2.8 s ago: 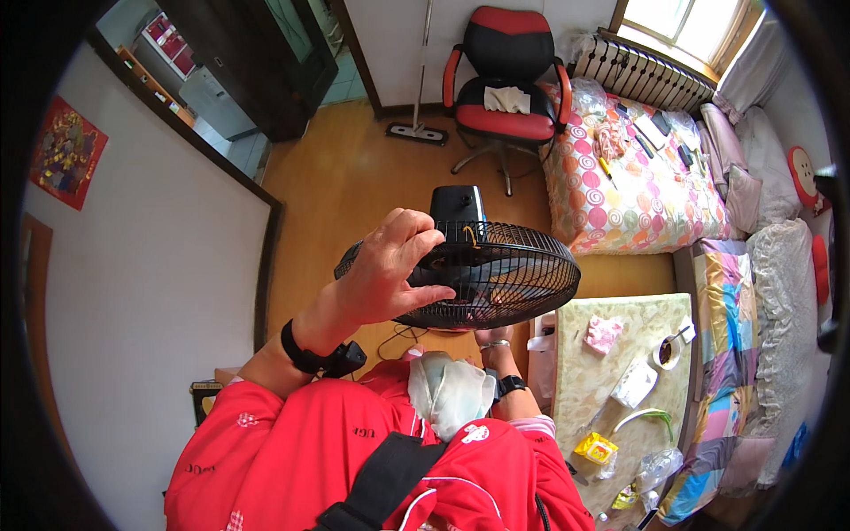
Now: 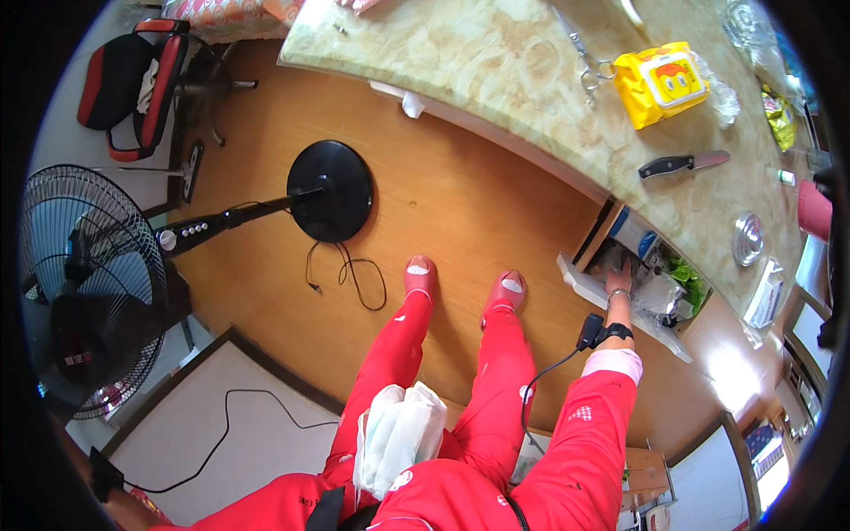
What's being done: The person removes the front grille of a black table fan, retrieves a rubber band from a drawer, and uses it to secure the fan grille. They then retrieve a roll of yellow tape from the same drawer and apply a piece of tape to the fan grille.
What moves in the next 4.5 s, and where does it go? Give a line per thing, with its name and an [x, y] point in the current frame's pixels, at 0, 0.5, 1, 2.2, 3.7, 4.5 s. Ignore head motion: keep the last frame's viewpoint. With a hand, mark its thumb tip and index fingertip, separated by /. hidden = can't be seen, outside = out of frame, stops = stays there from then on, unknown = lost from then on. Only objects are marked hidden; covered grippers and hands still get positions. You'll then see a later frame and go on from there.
small clear bag of rubber bands: [614, 265] [605, 262] [497, 118] [232, 214] hidden hidden
right hand: [608, 267]/[627, 258] [596, 260]/[601, 261] [531, 128]/[532, 100] [234, 190]/[230, 200] [253, 180]/[247, 191] [254, 187]/[248, 200]

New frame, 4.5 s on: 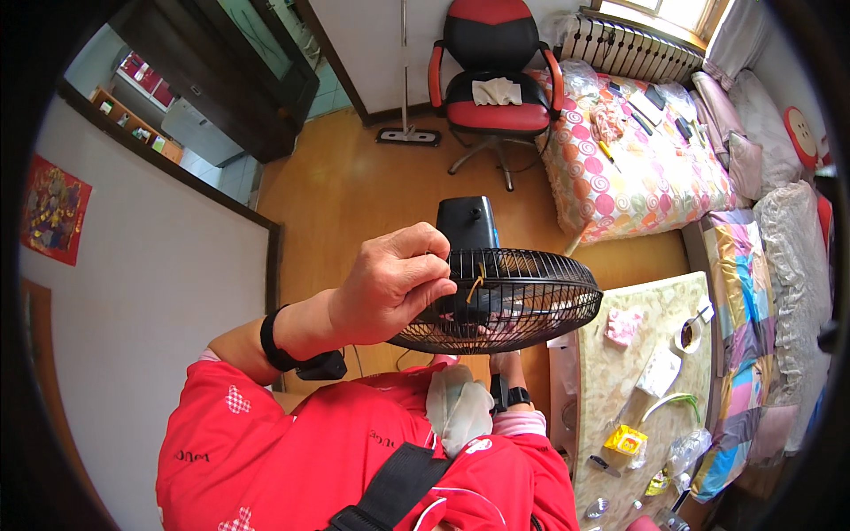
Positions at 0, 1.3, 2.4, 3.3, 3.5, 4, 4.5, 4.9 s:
black wire front fan grille: [491, 313] [490, 313] [457, 302] [486, 323] [488, 330] [492, 324] stops
yellow rubber band: [475, 281] [488, 284] hidden [463, 288] [454, 298] [471, 292] [482, 291] [477, 287]
left hand: [450, 288]/[442, 280] [477, 288]/[470, 280] [463, 253]/[461, 253] [455, 299]/[446, 284] [438, 299]/[449, 287] [450, 291]/[455, 283] [464, 289]/[461, 283] [459, 286]/[456, 281]
right hand: [511, 322]/[506, 325] [512, 330]/[508, 335] [492, 307]/[487, 306] [523, 340]/[517, 338] stops

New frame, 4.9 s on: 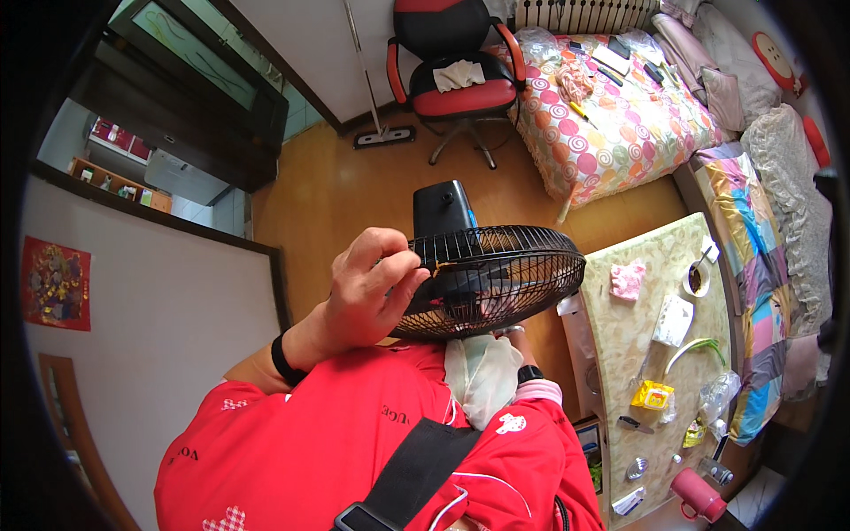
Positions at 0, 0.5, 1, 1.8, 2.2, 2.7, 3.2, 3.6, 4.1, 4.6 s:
black wire front fan grille: [481, 296] [477, 298] [471, 298] [467, 302] [467, 302] [464, 308] [468, 314] [464, 310] [470, 312] [481, 316]
yellow rubber band: [440, 267] hidden hidden [420, 266] [421, 263] [423, 278] [425, 282] [429, 288] [432, 282] [433, 279]
small clear bag of rubber bands: hidden hidden [494, 297] [494, 315] hidden hidden hidden hidden [552, 314] [617, 362]
left hand: [423, 270]/[417, 266] [419, 269]/[408, 267] [413, 261]/[407, 262] [403, 277]/[408, 269] [407, 285]/[409, 277] [412, 299]/[409, 291] [421, 306]/[415, 300] [427, 303]/[427, 286] [427, 300]/[425, 297] [411, 298]/[414, 293]
right hand: [525, 312]/[518, 307] [520, 311]/[514, 305] [512, 304]/[505, 298] [511, 328]/[506, 325] [518, 334]/[513, 331] [520, 333]/[514, 329] [520, 329]/[514, 324] [518, 325]/[512, 320] [545, 323]/[539, 317] [620, 356]/[620, 352]

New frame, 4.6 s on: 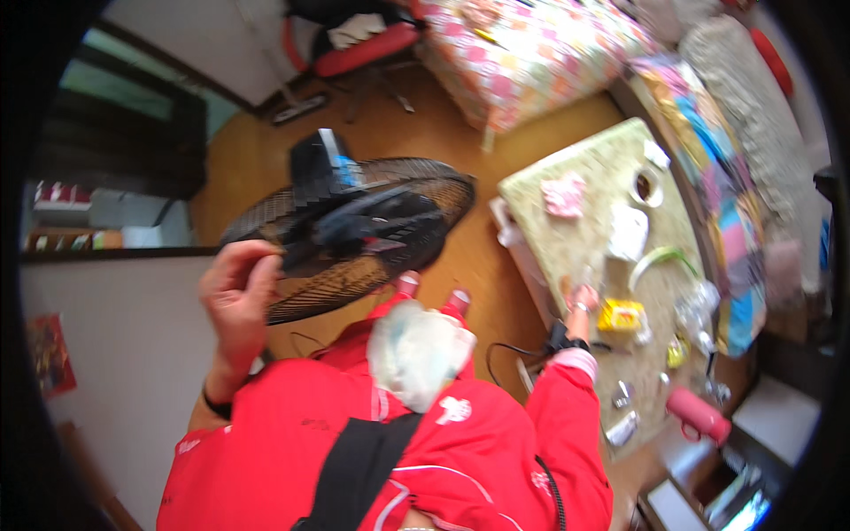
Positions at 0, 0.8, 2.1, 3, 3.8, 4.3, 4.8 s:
black wire front fan grille: [356, 263] [376, 239] [377, 246] [416, 194] [377, 259] stops
small clear bag of rubber bands: [579, 287] [554, 285] hidden hidden hidden hidden hidden
wood-fronted drawer: hidden hidden hidden hidden [366, 426] [376, 420] [397, 408]
left hand: [272, 260]/[272, 253] [283, 244]/[271, 239] [310, 250]/[264, 200] [350, 371]/[335, 356] [386, 428]/[386, 427] [384, 416]/[383, 413] [420, 393]/[424, 392]
right hand: [580, 280]/[579, 276] [469, 216]/[473, 177] [433, 240]/[420, 205] [458, 171]/[441, 141] [345, 380]/[338, 374] [374, 391]/[371, 393] [379, 398]/[377, 399]

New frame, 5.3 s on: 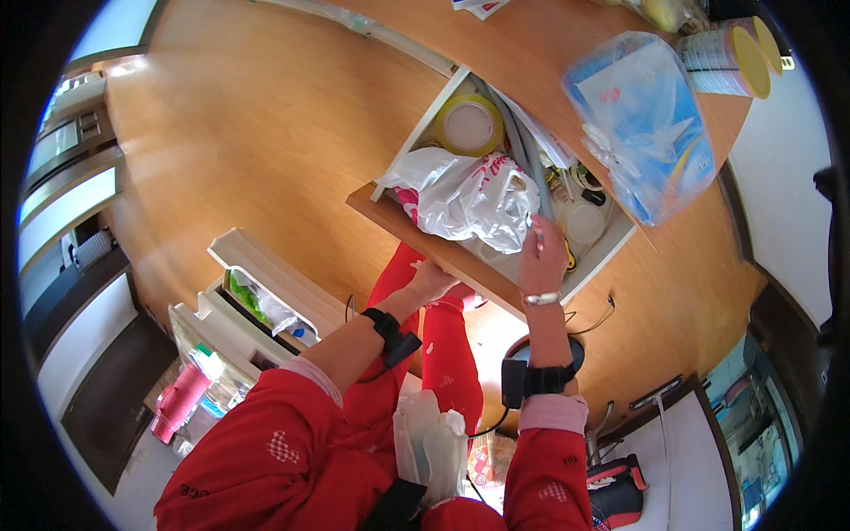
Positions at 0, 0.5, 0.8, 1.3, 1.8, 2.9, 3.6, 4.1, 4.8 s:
yellow tape roll: [469, 126] [471, 126] [483, 150] [566, 250] [561, 304] [586, 367] [590, 436] [588, 528] outside
wood-fronted drawer: [494, 199] [501, 195] [498, 197] [488, 199] [486, 202] [550, 211] stops
left hand: [464, 273]/[462, 258] [465, 270]/[470, 262] [470, 280]/[471, 260] [461, 273]/[459, 254] [447, 267]/[444, 270] [570, 336]/[575, 333] [574, 409]/[573, 400] [589, 491]/[574, 495] outside
right hand: [527, 231]/[531, 218] [453, 163]/[462, 151] [486, 176]/[478, 166] [558, 289]/[555, 261] [560, 332]/[553, 306] [549, 373]/[553, 358] [553, 434]/[554, 423] [572, 512]/[552, 495] outside

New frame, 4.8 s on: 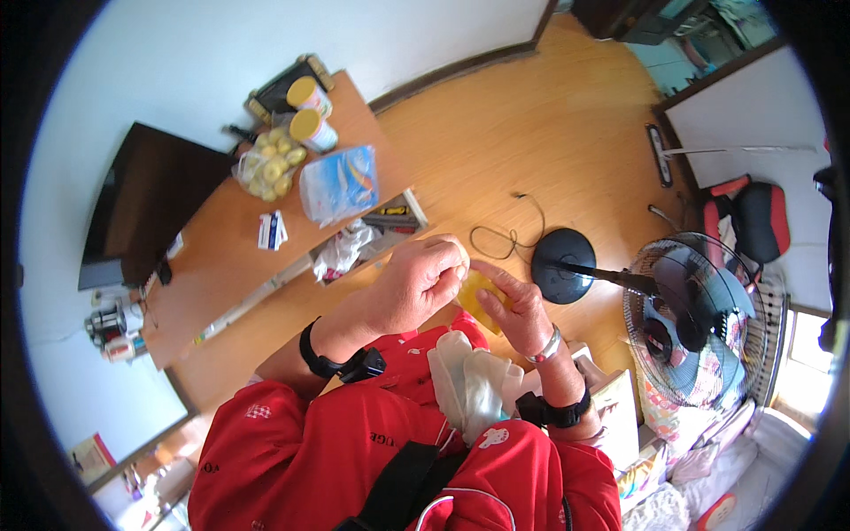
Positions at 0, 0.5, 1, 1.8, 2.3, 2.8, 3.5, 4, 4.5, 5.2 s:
yellow tape roll: [482, 297] [524, 362] [572, 425] outside [624, 530] [560, 351] [477, 266] [477, 277] [471, 280] [559, 351]
wood-fronted drawer: [372, 239] [372, 239] [372, 239] [372, 239] [372, 239] [372, 239] [372, 239] [362, 247] [351, 222] hidden
left hand: [460, 269]/[455, 273] [516, 314]/[507, 305] [544, 382]/[553, 368] unknown
right hand: [477, 294]/[471, 268] [524, 340]/[517, 331] [561, 414]/[565, 397] outside outside [576, 338]/[570, 340] [486, 242]/[485, 248] [488, 256]/[485, 259] [478, 270]/[477, 271] [551, 343]/[553, 331]

